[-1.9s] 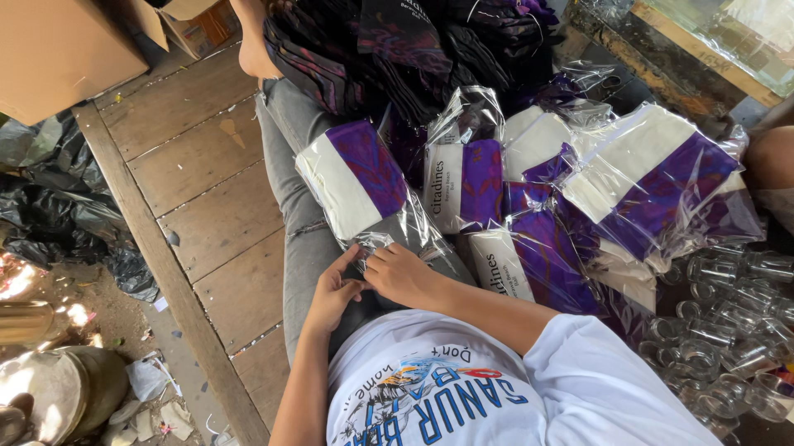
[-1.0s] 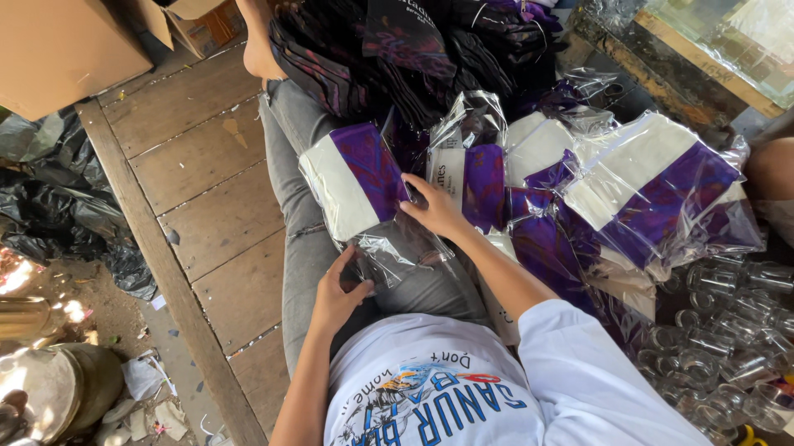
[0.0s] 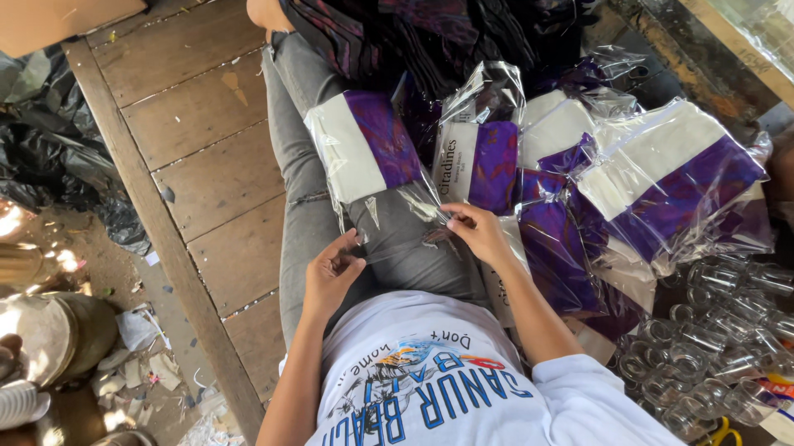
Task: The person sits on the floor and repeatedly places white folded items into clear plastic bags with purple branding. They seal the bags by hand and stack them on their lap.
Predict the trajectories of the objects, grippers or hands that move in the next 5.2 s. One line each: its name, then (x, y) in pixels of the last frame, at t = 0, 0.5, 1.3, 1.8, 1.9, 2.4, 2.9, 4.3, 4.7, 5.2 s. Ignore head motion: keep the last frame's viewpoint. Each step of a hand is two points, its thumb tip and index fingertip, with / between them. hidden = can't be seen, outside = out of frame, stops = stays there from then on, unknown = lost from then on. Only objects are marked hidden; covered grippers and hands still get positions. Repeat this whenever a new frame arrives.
white and purple pouch in clear bag: (363, 147) (362, 146) (361, 147) (361, 147) (362, 145) (361, 145) (355, 139) stops
left hand: (360, 263)/(353, 232) (361, 267)/(362, 251) (352, 264)/(346, 238) (356, 264)/(346, 234) (352, 261)/(343, 223) (362, 211)/(362, 190) (366, 205)/(365, 184) stops
right hand: (451, 225)/(442, 208) (454, 224)/(446, 191) (358, 262)/(362, 251) (362, 257)/(369, 256) (365, 257)/(369, 256) (378, 255)/(384, 255) (411, 252)/(416, 249) (373, 232)/(375, 239) (375, 233)/(379, 241) (382, 239)/(388, 244)

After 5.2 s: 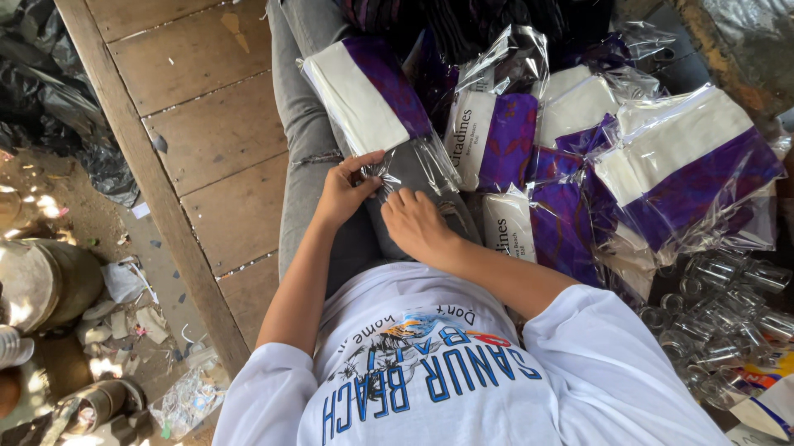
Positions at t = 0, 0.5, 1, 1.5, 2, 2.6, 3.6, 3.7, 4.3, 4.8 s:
white and purple pouch in clear bag: (367, 99) (378, 101) (383, 102) (392, 106) (404, 113) (415, 138) (408, 157) (407, 157) stops
left hand: (379, 181)/(379, 153) (372, 181)/(375, 153) (364, 208)/(360, 159) (352, 187)/(357, 168) (357, 187)/(359, 189) (361, 202)/(361, 196) (351, 185)/(348, 188) (352, 184)/(348, 188) (344, 182)/(341, 187) (345, 180)/(348, 192)
right hand: (391, 212)/(397, 218) (508, 275)/(507, 267) (531, 354)/(536, 365) (474, 180)/(470, 172) (460, 185)/(472, 190) (471, 194)/(459, 194) (474, 172)/(465, 182) (472, 171)/(463, 181) (457, 163)/(460, 178) (453, 164)/(459, 166)

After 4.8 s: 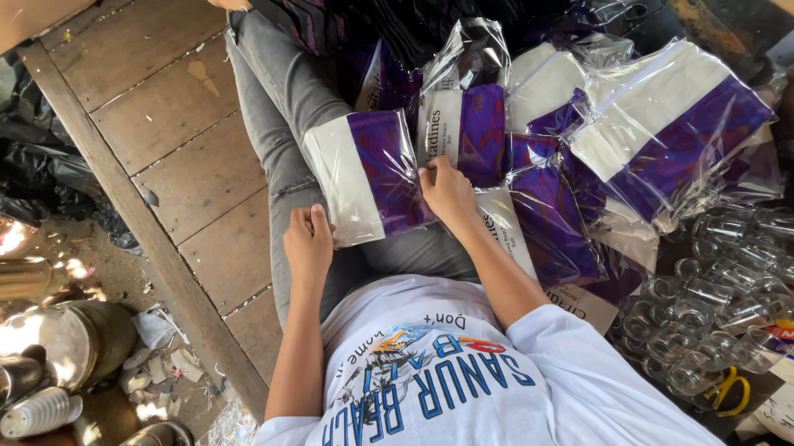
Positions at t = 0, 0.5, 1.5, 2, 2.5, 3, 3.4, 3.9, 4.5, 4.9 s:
white and purple pouch in clear bag: (368, 176) (363, 173) (359, 177) (376, 180) (375, 179) (381, 179) (370, 183) (366, 183) (379, 182) (383, 189)
left hand: (315, 208)/(322, 218) (343, 186)/(297, 178) (324, 193)/(329, 198) (343, 201)/(346, 208) (339, 200)/(343, 205) (340, 202)/(345, 205) (335, 199)/(343, 199) (332, 199)/(337, 199) (334, 206)/(341, 198) (336, 211)/(342, 196)
right hand: (422, 171)/(430, 171) (389, 182)/(374, 171) (395, 191)/(413, 151) (408, 175)/(404, 166) (410, 175)/(419, 160) (352, 220)/(349, 193) (409, 174)/(409, 161) (398, 191)/(408, 158) (433, 166)/(430, 169) (437, 191)/(443, 194)

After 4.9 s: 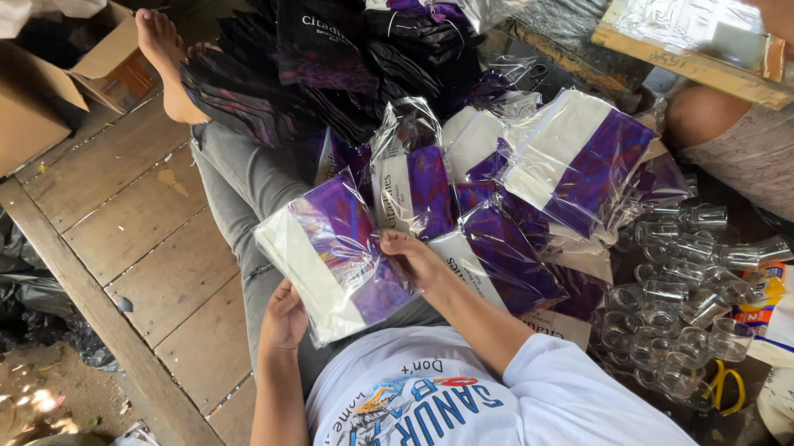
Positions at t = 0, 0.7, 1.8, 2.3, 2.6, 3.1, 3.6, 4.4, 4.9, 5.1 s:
white and purple pouch in clear bag: (337, 258) (723, 150) (590, 134) stops
white and purple pouch in clear bag: (413, 192) (413, 192) (411, 197) (416, 184) (383, 242) (374, 255) (343, 272) (308, 231) stops
left hand: (298, 287)/(303, 271) (291, 277)/(302, 268) (294, 280)/(298, 262) (317, 271)/(311, 253) (331, 262)/(288, 217) (307, 267)/(301, 269) (240, 242)/(242, 267) (263, 280)/(260, 268) (317, 283)/(296, 251) (317, 282)/(291, 254)
right hand: (382, 251)/(387, 253) (713, 191)/(705, 206) (424, 158)/(448, 131) (413, 166)/(417, 117) (422, 213)/(403, 153) (414, 227)/(403, 225) (351, 179)/(346, 177) (372, 198)/(352, 194) (322, 268)/(301, 235) (354, 306)/(331, 278)

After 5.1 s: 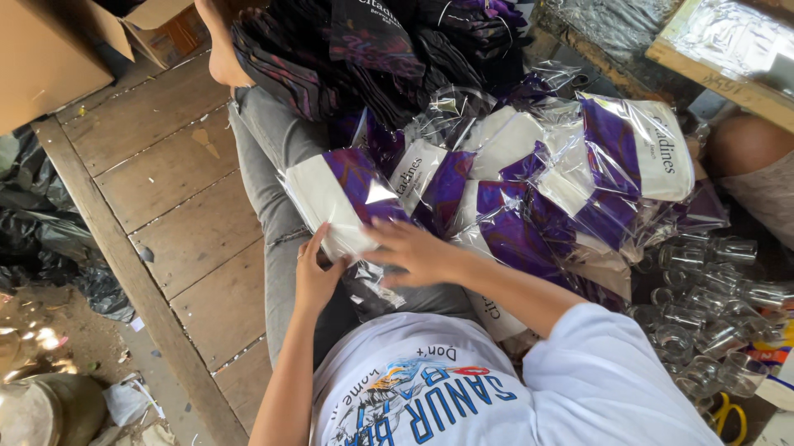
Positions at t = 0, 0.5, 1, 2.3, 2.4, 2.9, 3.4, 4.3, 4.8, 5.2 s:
left hand: (347, 258)/(324, 227) (344, 247)/(319, 217) (333, 265)/(308, 228) (343, 288)/(326, 254) (343, 295)/(328, 259) (341, 311)/(324, 268) (339, 315)/(319, 270) (333, 315)/(329, 273) (329, 324)/(326, 280) (329, 323)/(323, 277)
right hand: (382, 287)/(362, 256) (394, 282)/(382, 274) (318, 219)/(312, 186) (373, 287)/(360, 258) (384, 294)/(371, 266) (369, 280)/(362, 270) (344, 314)/(350, 313) (421, 325)/(425, 323) (535, 407)/(538, 397) (452, 294)/(469, 297)

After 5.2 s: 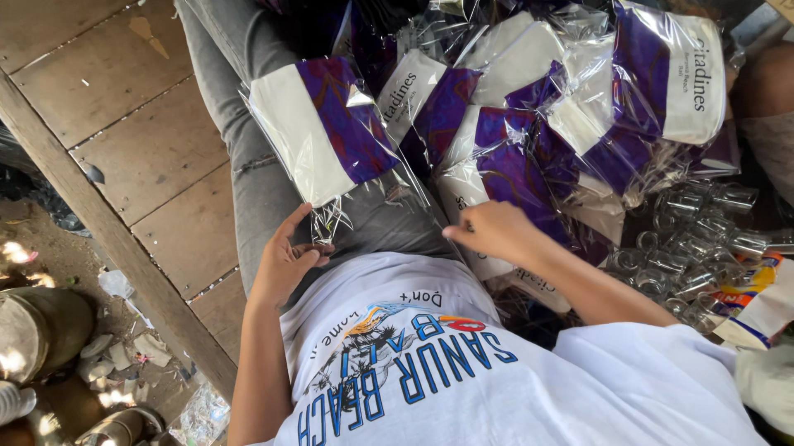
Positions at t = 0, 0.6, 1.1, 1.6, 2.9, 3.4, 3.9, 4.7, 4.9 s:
left hand: (313, 256)/(305, 207) (311, 254)/(305, 206) (310, 255)/(305, 210) (308, 255)/(305, 212) (321, 248)/(323, 245) (323, 232)/(333, 217) (317, 196)/(319, 195) (281, 189)/(287, 187) (272, 176)/(279, 172)
right hand: (448, 231)/(465, 234) (497, 207)/(503, 160) (511, 187)/(532, 186) (484, 179)/(477, 149) (411, 197)/(411, 194) (413, 179)/(413, 180) (411, 148)/(409, 150) (414, 143)/(407, 147) (412, 133)/(407, 139)

